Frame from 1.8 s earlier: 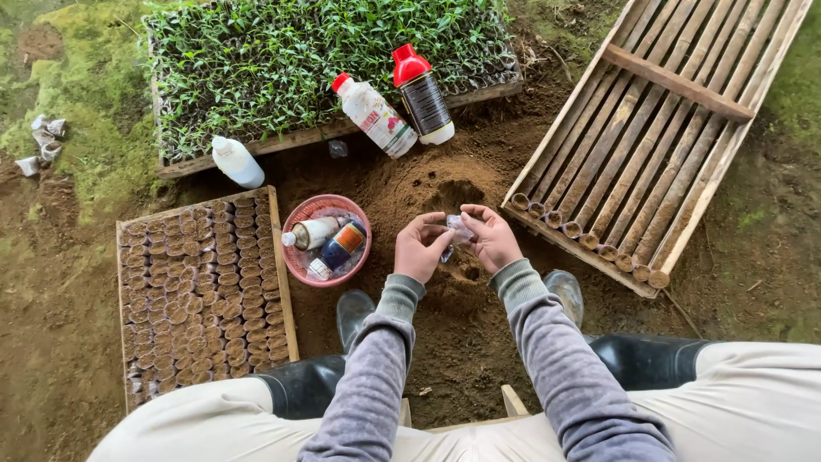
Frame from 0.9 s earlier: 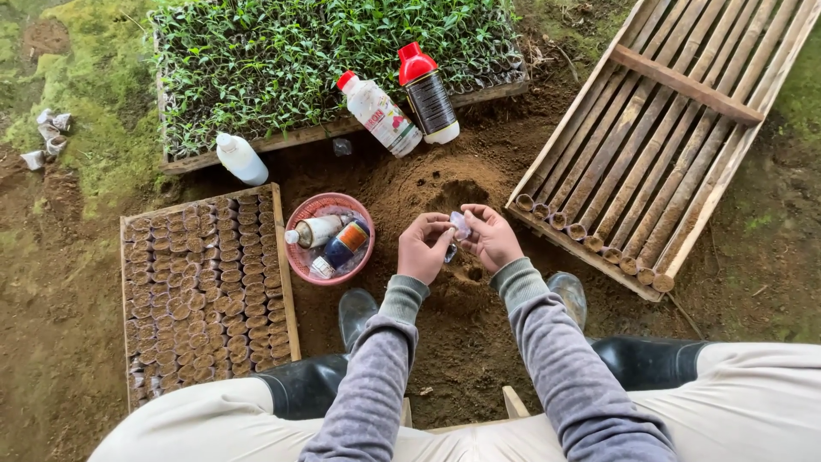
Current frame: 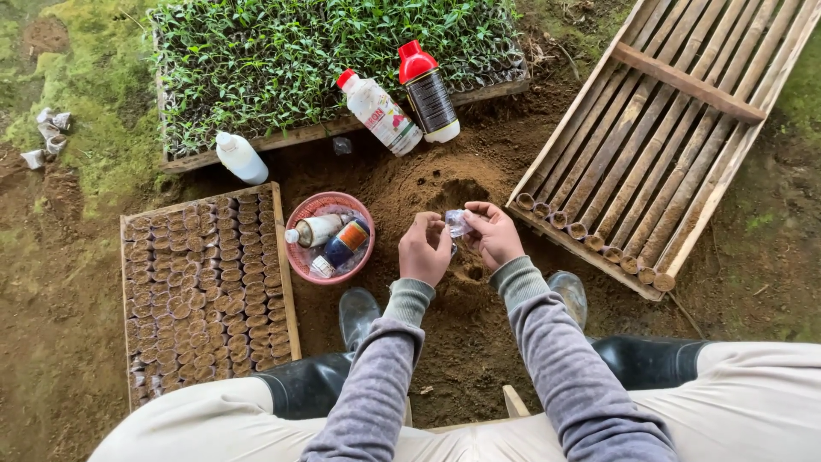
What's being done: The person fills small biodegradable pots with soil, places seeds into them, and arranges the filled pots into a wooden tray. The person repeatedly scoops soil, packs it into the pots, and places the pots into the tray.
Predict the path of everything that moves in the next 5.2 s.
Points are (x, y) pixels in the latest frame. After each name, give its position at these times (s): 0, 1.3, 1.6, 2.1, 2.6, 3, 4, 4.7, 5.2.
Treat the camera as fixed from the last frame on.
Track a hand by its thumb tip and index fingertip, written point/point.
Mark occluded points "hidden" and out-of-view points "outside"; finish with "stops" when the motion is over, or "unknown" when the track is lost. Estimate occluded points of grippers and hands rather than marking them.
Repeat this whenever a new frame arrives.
small clear plastic seedling pot: (457, 223) (459, 233) (454, 233) (428, 229) (421, 225) (424, 224) (435, 224) stops
left hand: (445, 229)/(438, 221) (470, 272)/(461, 240) (471, 281)/(460, 244) (445, 262)/(435, 237) (444, 257)/(430, 232) (445, 253)/(431, 231) (451, 255)/(445, 236) (445, 252)/(441, 235) (449, 248)/(444, 232)
right hand: (464, 212)/(468, 206) (461, 225)/(464, 222) (456, 227)/(459, 224) (483, 214)/(496, 205) (469, 184)/(484, 176) (476, 181)/(483, 181) (458, 165)/(444, 193) (433, 208)/(438, 236) (468, 204)/(459, 205)

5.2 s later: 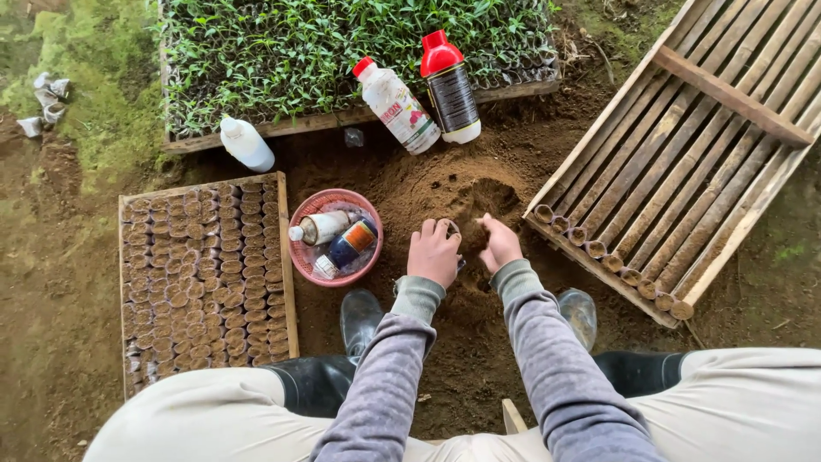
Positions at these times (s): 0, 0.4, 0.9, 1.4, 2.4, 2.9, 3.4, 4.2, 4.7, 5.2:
left hand: (460, 258)/(455, 241) (457, 258)/(452, 245) (455, 257)/(453, 246) (451, 268)/(446, 241) (441, 243)/(445, 234) (435, 241)/(442, 233) (437, 241)/(445, 233) (429, 256)/(437, 224) (433, 231)/(425, 221) (432, 219)/(453, 231)
right hand: (483, 212)/(473, 212) (478, 186)/(459, 214) (446, 217)/(454, 243) (451, 210)/(447, 226) (478, 211)/(474, 210) (496, 201)/(484, 214) (477, 181)/(449, 214) (453, 237)/(449, 223) (452, 235)/(455, 232) (449, 249)/(453, 241)

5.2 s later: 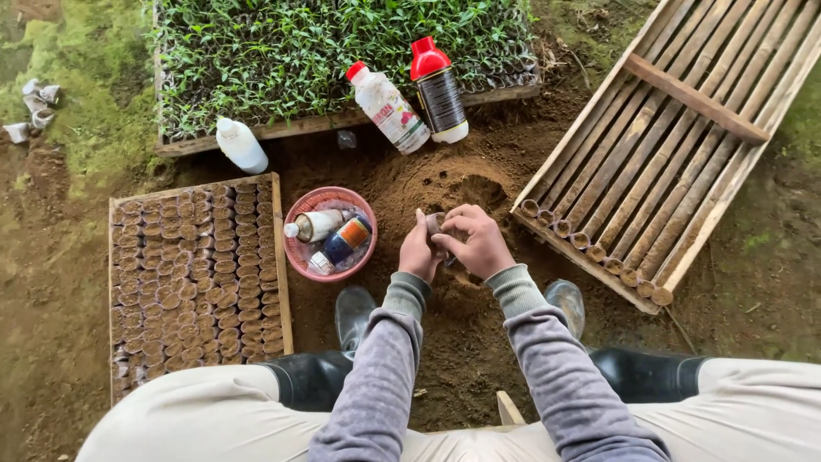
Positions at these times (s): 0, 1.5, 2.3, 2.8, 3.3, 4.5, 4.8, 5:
small clear plastic seedling pot: (435, 227) (428, 223) (424, 223) (416, 226) (425, 229) (448, 237) (444, 234) (451, 238)
left hand: (421, 212)/(442, 224) (408, 198)/(434, 211) (405, 197)/(431, 213) (397, 205)/(427, 222) (408, 207)/(436, 223) (429, 197)/(465, 220) (422, 204)/(455, 229) (436, 205)/(462, 232)
right hand: (438, 237)/(442, 230) (421, 240)/(421, 235) (418, 240)/(416, 225) (493, 218)/(493, 216) (490, 205)/(475, 215) (504, 165)/(480, 210) (469, 171)/(451, 198) (453, 180)/(445, 189)

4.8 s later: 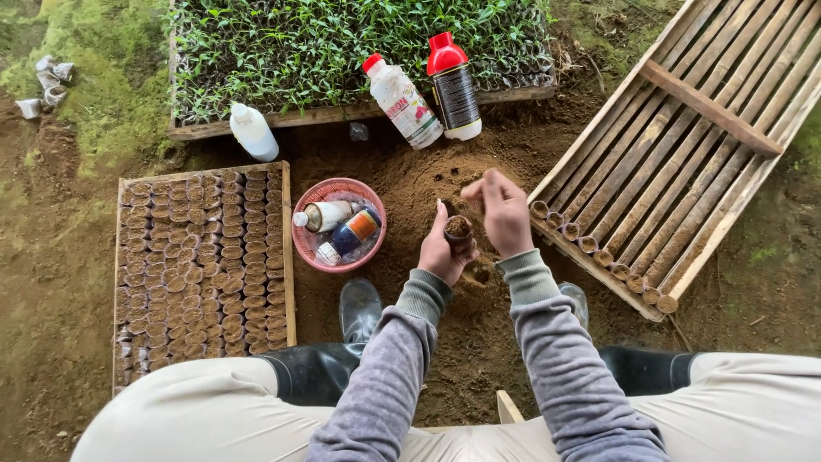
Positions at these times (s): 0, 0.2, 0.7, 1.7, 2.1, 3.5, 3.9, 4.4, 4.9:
small clear plastic seedling pot: (458, 231) (464, 235) (467, 237) (460, 232) (460, 235) (465, 241) (481, 256) (535, 223) (554, 209)
left hand: (437, 200)/(469, 227) (451, 202)/(476, 230) (461, 196)/(488, 225) (442, 203)/(473, 230) (443, 203)/(470, 228) (437, 208)/(488, 233) (461, 208)/(508, 246) (486, 201)/(531, 245) (519, 208)/(536, 244)
right hand: (489, 169)/(468, 195) (471, 177)/(462, 186) (464, 183)/(463, 189) (523, 164)/(499, 191) (496, 169)/(466, 205) (471, 261)/(464, 227) (493, 267)/(483, 250) (526, 234)/(525, 220) (547, 215)/(555, 204)

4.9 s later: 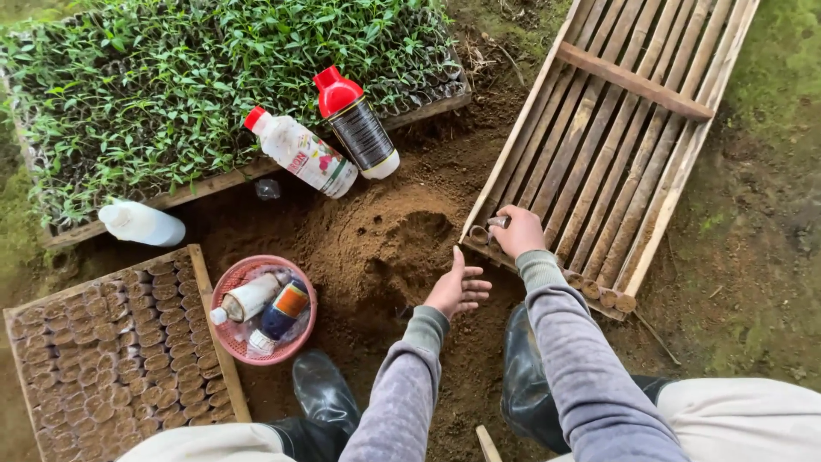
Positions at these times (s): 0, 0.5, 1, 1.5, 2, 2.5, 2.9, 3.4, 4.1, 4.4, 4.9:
small clear plastic seedling pot: (405, 312) (405, 312) (405, 312) hidden hidden hidden (404, 303) (418, 293) (408, 301) (412, 314) (415, 321)
left hand: (454, 245)/(483, 271) (481, 244)/(476, 248) (481, 247)/(473, 249) (469, 251)/(464, 254) (411, 268)/(410, 273) (375, 292)/(377, 297) (392, 301)/(387, 303) (419, 284)/(408, 281) (403, 301)/(391, 280) (401, 320)/(396, 299) (408, 335)/(406, 313)
right hand: (491, 231)/(497, 216) (482, 220)/(485, 214) (479, 220)/(485, 215) (490, 219)/(497, 216) (433, 294)/(434, 288) (406, 307)/(410, 303) (408, 305)/(407, 305) (418, 314)/(412, 313) (435, 277)/(422, 263) (423, 298)/(419, 284) (420, 303)/(416, 292)

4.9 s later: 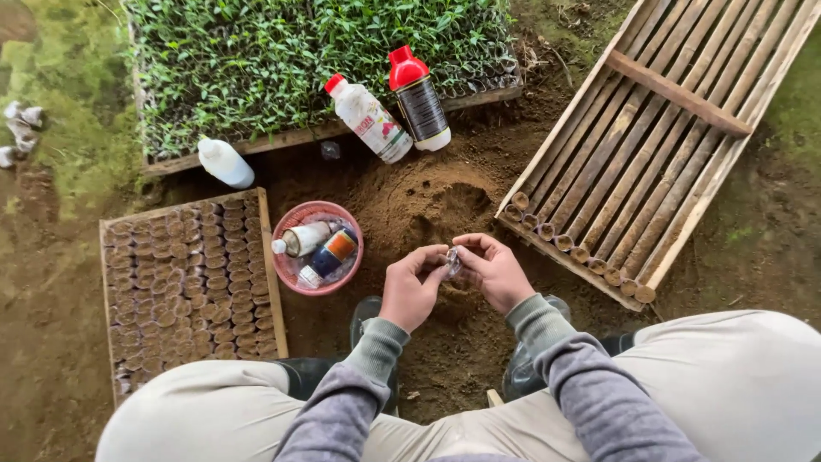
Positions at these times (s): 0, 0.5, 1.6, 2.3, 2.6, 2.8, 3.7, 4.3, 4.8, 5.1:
small clear plastic seedling pot: (453, 262) (442, 251) (446, 251) (458, 256) (456, 260) (454, 258) (430, 244) (432, 234) stops
left hand: (447, 268)/(447, 249) (435, 254)/(438, 239) (435, 251)/(435, 238) (460, 267)/(455, 248) (458, 271)/(453, 260) (454, 271)/(456, 265) (447, 297)/(437, 254) (435, 269)/(434, 240) (432, 252)/(434, 240) (430, 256)/(432, 239)
right hand: (458, 248)/(455, 240) (450, 240)/(454, 225) (470, 236)/(463, 229) (463, 247)/(455, 239) (459, 248)/(451, 243) (461, 246)/(453, 243) (476, 248)/(477, 245) (462, 216)/(452, 222) (463, 183)/(441, 213) (452, 188)/(418, 224)

